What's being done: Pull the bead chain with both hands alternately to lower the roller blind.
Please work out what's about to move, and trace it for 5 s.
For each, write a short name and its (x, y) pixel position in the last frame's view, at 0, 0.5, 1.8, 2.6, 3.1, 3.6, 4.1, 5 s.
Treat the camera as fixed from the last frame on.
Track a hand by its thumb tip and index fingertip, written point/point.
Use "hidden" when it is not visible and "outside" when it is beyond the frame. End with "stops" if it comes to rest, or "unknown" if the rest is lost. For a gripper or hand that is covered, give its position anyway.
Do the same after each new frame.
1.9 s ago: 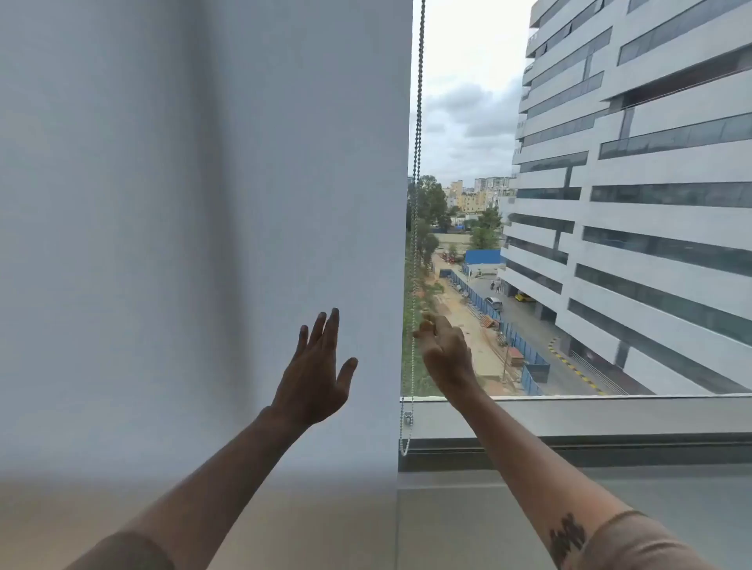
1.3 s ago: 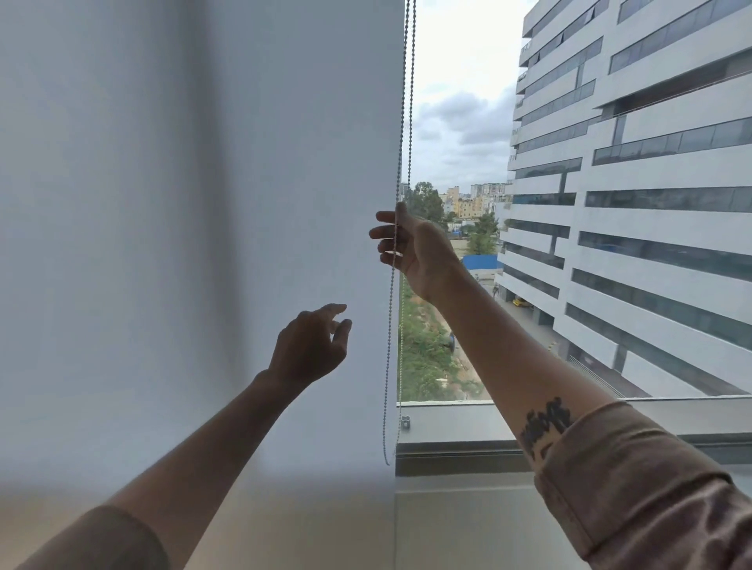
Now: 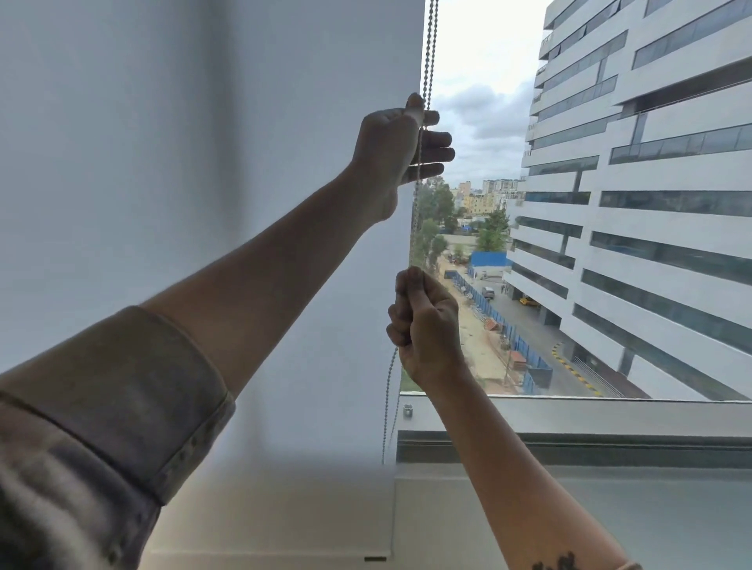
white roller blind: (204, 277) (207, 268) (213, 245) (224, 238) (231, 238) (227, 226) (224, 217) (228, 206)
left hand: (408, 108)/(431, 130) (404, 125)/(408, 189) (412, 300)/(404, 356) (396, 133)/(420, 160) (395, 115)/(403, 163) (390, 164)/(406, 211) (392, 247)/(403, 289) (405, 315)/(414, 360)
right hand: (410, 275)/(397, 291) (393, 332)/(386, 353) (423, 154)/(413, 164) (414, 243)/(402, 261) (398, 303)/(389, 320) (418, 279)/(401, 257) (424, 140)/(394, 155) (425, 155)/(412, 182)

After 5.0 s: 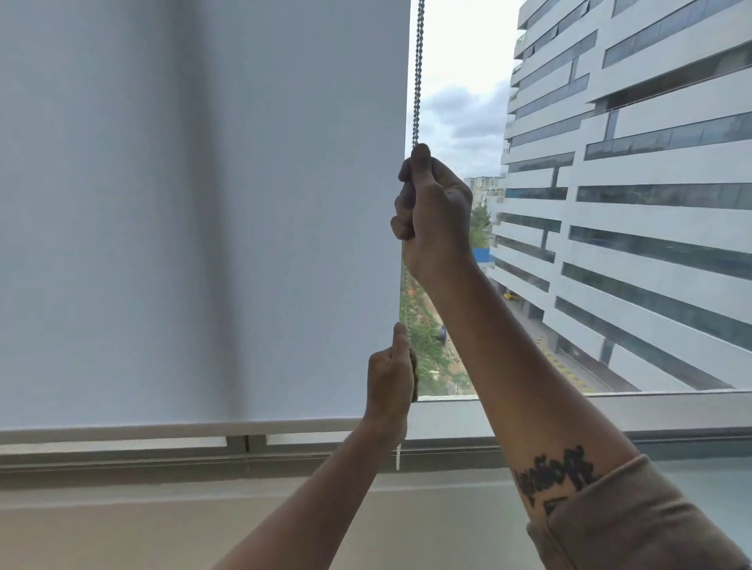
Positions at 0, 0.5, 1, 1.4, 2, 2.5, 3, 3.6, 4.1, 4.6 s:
white roller blind: (201, 215) (184, 202) (185, 185) (185, 175) (173, 157) (179, 141) (171, 130) (168, 112) (174, 96) (174, 83)
left hand: (399, 325)/(410, 373) (367, 259)/(405, 279) (373, 146)/(415, 171) (386, 125)/(401, 169) (391, 177)/(413, 242) (403, 269)/(414, 331) (413, 322)/(397, 376) (416, 348)/(414, 400) (371, 192)/(414, 228) (374, 70)/(393, 127)
right hand: (416, 156)/(404, 184) (418, 213)/(403, 238) (406, 293)/(391, 312) (408, 333)/(396, 358) (415, 340)/(387, 360) (428, 190)/(394, 205) (431, 136)/(399, 152) (432, 181)/(419, 215) (416, 264)/(405, 298) (393, 311)/(388, 346)

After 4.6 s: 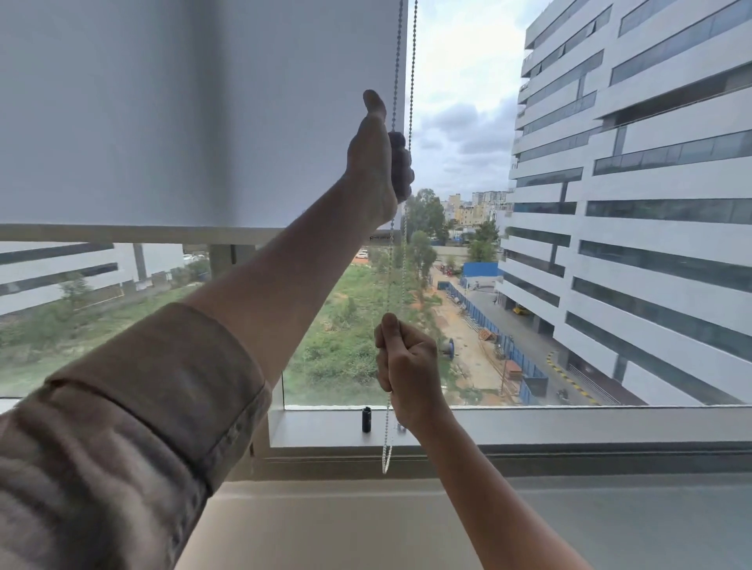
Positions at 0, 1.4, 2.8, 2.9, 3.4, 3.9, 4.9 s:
bead chain: (397, 239) (404, 242) (417, 239) (417, 239) (406, 252) (397, 244) (409, 247)
white roller blind: (200, 120) (203, 76) (217, 28) (220, 25) (253, 18) hidden hidden
left hand: (369, 106)/(385, 156) (388, 310)/(395, 357) (395, 165)/(428, 191) (397, 165)/(428, 196) (386, 191)/(407, 239) (375, 253)/(397, 300) (389, 336)/(401, 387)
right hand: (387, 317)/(381, 348) (418, 128)/(390, 153) (419, 317)/(411, 347) (416, 326)/(409, 358) (409, 351)/(401, 382) (426, 272)/(404, 281) (416, 148)/(391, 154)

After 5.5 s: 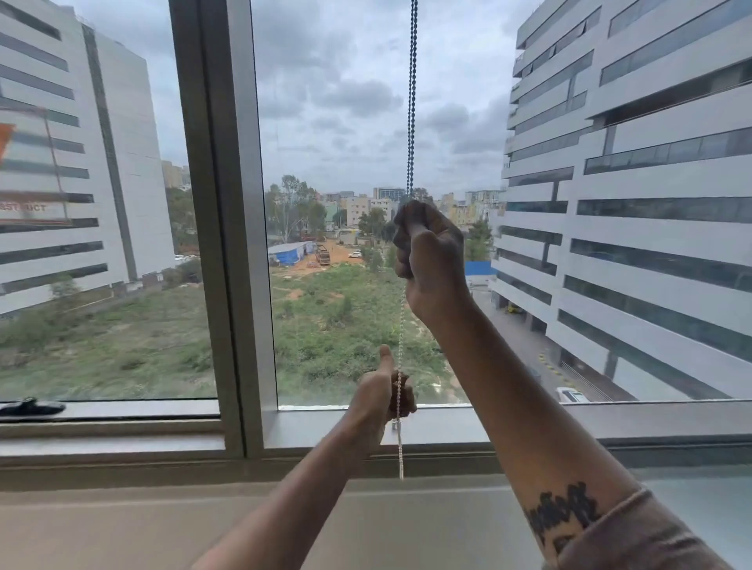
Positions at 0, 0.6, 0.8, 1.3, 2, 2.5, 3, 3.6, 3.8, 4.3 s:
bead chain: (407, 241) (397, 244) (395, 250) (392, 246) (401, 239) (398, 244) (399, 246) (413, 238) (410, 245) (402, 241)
left hand: (388, 345)/(405, 383) (371, 145)/(412, 181) (371, 106)/(412, 148) (378, 169)/(392, 213) (390, 276)/(400, 309) (389, 325)/(394, 363) (397, 370)/(402, 410) (377, 219)/(414, 240) (398, 125)/(436, 144) (405, 159)/(436, 132)
right hand: (410, 215)/(397, 225) (399, 284)/(389, 299) (396, 299)/(387, 313) (381, 344)/(371, 360) (418, 182)/(383, 198) (407, 142)/(382, 153) (407, 199)/(397, 215) (423, 199)/(410, 221) (418, 199)/(407, 223) (415, 201)/(411, 229)

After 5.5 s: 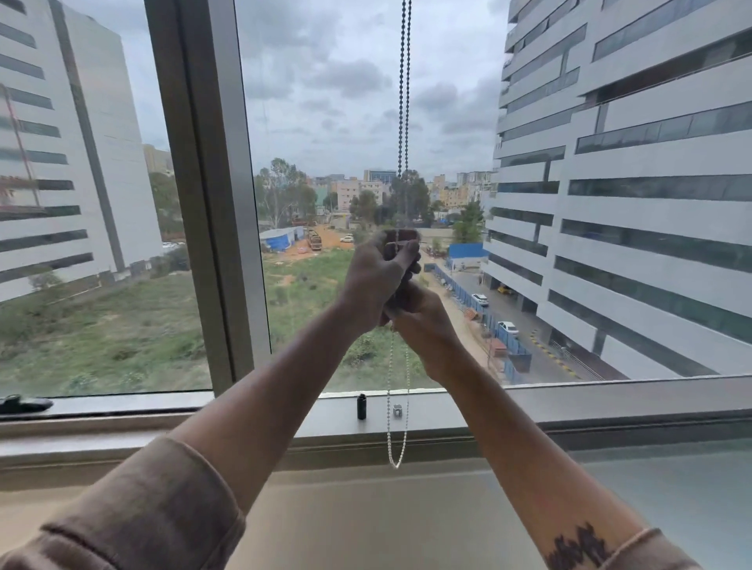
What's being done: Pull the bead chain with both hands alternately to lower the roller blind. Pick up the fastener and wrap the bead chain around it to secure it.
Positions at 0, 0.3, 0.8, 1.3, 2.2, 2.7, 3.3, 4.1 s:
bead chain: (401, 235) (395, 241) (391, 240) (410, 267) (418, 286) (411, 291) (464, 295) (432, 295)
small black fastener: (361, 407) (361, 407) (361, 407) (361, 407) (361, 405) (378, 414) (375, 439) (373, 432)
left hand: (412, 248)/(412, 240) (402, 311)/(402, 302) (386, 386)/(387, 375) (364, 408)/(367, 403) (368, 412)/(365, 408) (377, 424)/(380, 402) (380, 450)/(368, 422) (378, 439)/(377, 415)
right hand: (385, 302)/(381, 303) (378, 361)/(372, 358) (370, 421)/(366, 413) (375, 441)/(373, 442) (405, 438)/(402, 432) (392, 425)/(386, 419) (385, 429)/(377, 423) (381, 433)/(377, 423)

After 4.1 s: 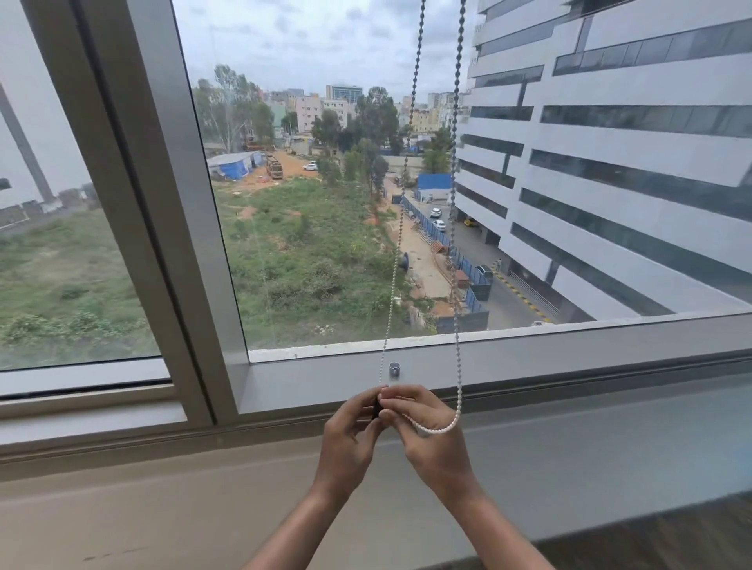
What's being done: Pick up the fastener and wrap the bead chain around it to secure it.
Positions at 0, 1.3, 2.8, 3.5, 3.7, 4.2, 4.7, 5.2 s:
bead chain: (454, 235) (425, 227) (418, 227) (398, 222) (402, 222) (405, 223) (402, 220) (411, 218)
small black fastener: (378, 407) (382, 385) (379, 369) (379, 365) stops
left hand: (385, 414)/(383, 387) (386, 397)/(385, 366) (394, 373)/(391, 362) (392, 374)/(391, 351) (393, 375)/(392, 351) (391, 374)/(394, 357) (394, 374)/(397, 364) (399, 370)/(400, 372)
right hand: (390, 411)/(386, 401) (394, 414)/(395, 403) (392, 391)/(392, 385) (391, 386)/(386, 352) (394, 386)/(383, 360) (390, 389)/(378, 377) (390, 392)/(379, 386) (393, 393)/(383, 389)

